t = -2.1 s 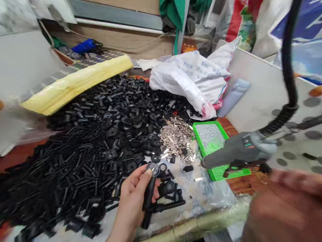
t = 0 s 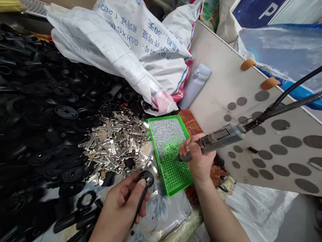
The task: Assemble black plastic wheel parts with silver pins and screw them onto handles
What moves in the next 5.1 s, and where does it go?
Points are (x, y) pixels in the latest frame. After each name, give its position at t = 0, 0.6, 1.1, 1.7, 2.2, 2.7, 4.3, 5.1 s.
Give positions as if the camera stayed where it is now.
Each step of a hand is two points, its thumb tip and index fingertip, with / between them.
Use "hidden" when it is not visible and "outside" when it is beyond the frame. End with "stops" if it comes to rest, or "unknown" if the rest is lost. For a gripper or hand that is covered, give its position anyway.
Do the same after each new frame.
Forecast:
grey electric screwdriver: (214, 141) (220, 144) (229, 156) (213, 156) (202, 157) (192, 153) (211, 143) (219, 161)
black plastic handle with wheel: (141, 196) (140, 197) (130, 202) (129, 200) (127, 200) (126, 204) (137, 207) (133, 199)
left hand: (150, 177)/(147, 175) (148, 179)/(147, 176) (142, 182)/(141, 186) (138, 182)/(139, 181) (136, 182)/(137, 175) (137, 183)/(139, 175) (144, 187)/(144, 180) (144, 190)/(147, 180)
right hand: (188, 143)/(194, 144) (192, 149)/(196, 148) unknown

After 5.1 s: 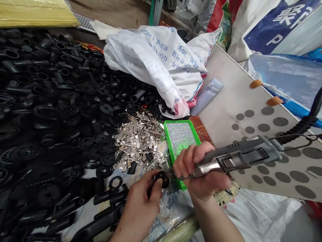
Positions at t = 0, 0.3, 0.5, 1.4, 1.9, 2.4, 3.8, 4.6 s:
grey electric screwdriver: (231, 159) (230, 160) (227, 161) (232, 165) (233, 166) (231, 167) (233, 168) (227, 166)
right hand: (228, 191)/(199, 165) (218, 197)/(197, 169) (204, 190)/(193, 171) (235, 206)/(195, 170) (234, 208)/(194, 172) (235, 208)/(193, 172) (227, 203)/(195, 171) (204, 194)/(191, 174)

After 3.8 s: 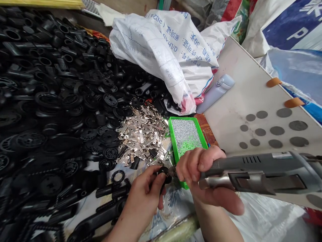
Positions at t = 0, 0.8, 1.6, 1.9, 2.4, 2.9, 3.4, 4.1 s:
grey electric screwdriver: (252, 174) (246, 172) (219, 156) (256, 156) (212, 159) stops
black plastic handle with wheel: (161, 180) (158, 182) (157, 180) (157, 178) (112, 202) (92, 214) (106, 197) (91, 204)
left hand: (168, 172)/(168, 170) (168, 174)/(170, 174) (160, 178)/(164, 174) (163, 173)/(165, 167) (120, 207)/(113, 166) (96, 214)/(108, 209) (102, 206)/(113, 200) (110, 205)/(106, 222)
right hand: (255, 219)/(207, 174) (225, 204)/(203, 177) (190, 172)/(183, 159) (231, 171)/(210, 153) (134, 219)/(144, 193) (96, 211)/(91, 186) (105, 190)/(107, 179) (91, 199)/(92, 179)

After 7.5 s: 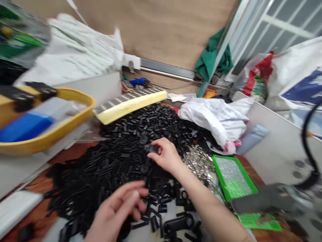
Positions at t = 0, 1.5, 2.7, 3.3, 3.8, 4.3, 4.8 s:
black plastic wheel disc: (154, 149) (182, 176) (182, 182) (180, 183) (182, 188) (182, 186) (186, 184)
silver metal pin: hidden (188, 176) (187, 181) (185, 184) (187, 179) hidden hidden
left hand: (140, 185)/(143, 177) (182, 172)/(184, 170) (182, 174)/(188, 177) (180, 169)/(186, 185) (185, 174)/(187, 191) (183, 172)/(188, 183) (187, 182)/(189, 182)
right hand: (150, 159)/(149, 150) (188, 178)/(190, 176) (192, 179)/(192, 177) (189, 185)/(190, 189) (184, 187)/(187, 192) (183, 188)/(186, 193) (187, 183)/(186, 183)

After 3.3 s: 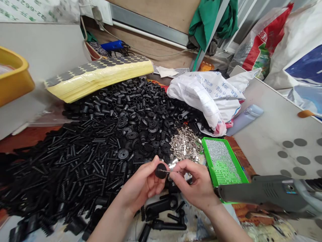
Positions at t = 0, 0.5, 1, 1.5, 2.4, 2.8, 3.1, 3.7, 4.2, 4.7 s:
black plastic wheel disc: (161, 171) (164, 176) (164, 174) (168, 172) (170, 171) (169, 169) (169, 169) (168, 169) (168, 174) (169, 173)
silver metal pin: (167, 171) (170, 165) hidden hidden hidden hidden hidden hidden hidden hidden
left hand: (161, 156)/(168, 171) (168, 161)/(170, 177) (166, 158)/(172, 169) (169, 169)/(173, 168) (171, 167)/(174, 166) (171, 166)/(172, 164) (171, 168)/(172, 163) (168, 166)/(171, 163) (169, 167)/(174, 168) (170, 168)/(174, 168)
right hand: (171, 172)/(173, 177) (166, 175)/(169, 179) (164, 177)/(168, 181) (170, 171)/(168, 171) (173, 169)/(174, 176) (173, 171)/(172, 176) (173, 168)/(173, 175) (172, 169)/(171, 174) (171, 177)/(170, 176) (171, 177)/(170, 175)

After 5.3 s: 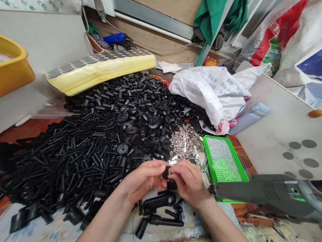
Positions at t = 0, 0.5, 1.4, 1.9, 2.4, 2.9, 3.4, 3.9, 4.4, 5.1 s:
black plastic wheel disc: (167, 173) (171, 170) (172, 168) (171, 167) (176, 169) (185, 170) (186, 171) (176, 172) (169, 173) (168, 171)
silver metal pin: hidden (175, 171) (176, 168) (175, 167) (180, 168) (185, 169) (190, 170) (181, 170) (173, 174) (172, 172)
small black plastic hub: hidden hidden hidden hidden hidden hidden (166, 177) (156, 170) (164, 165) (163, 162)
left hand: (168, 167)/(172, 168) (178, 184)/(178, 164) (178, 178)/(178, 163) (176, 177)/(178, 160) (182, 179)/(182, 162) (161, 183)/(167, 181) (165, 177)/(170, 172) (158, 168)/(162, 165) (169, 170)/(164, 161) (167, 165)/(162, 157)
right hand: (172, 173)/(168, 175) (177, 170)/(175, 173) (179, 167)/(177, 171) (177, 168)/(173, 169) (181, 171)/(181, 175) (189, 170)/(191, 174) (191, 168)/(191, 174) (183, 169)/(181, 175) (174, 173)/(173, 177) (173, 173)/(172, 176)

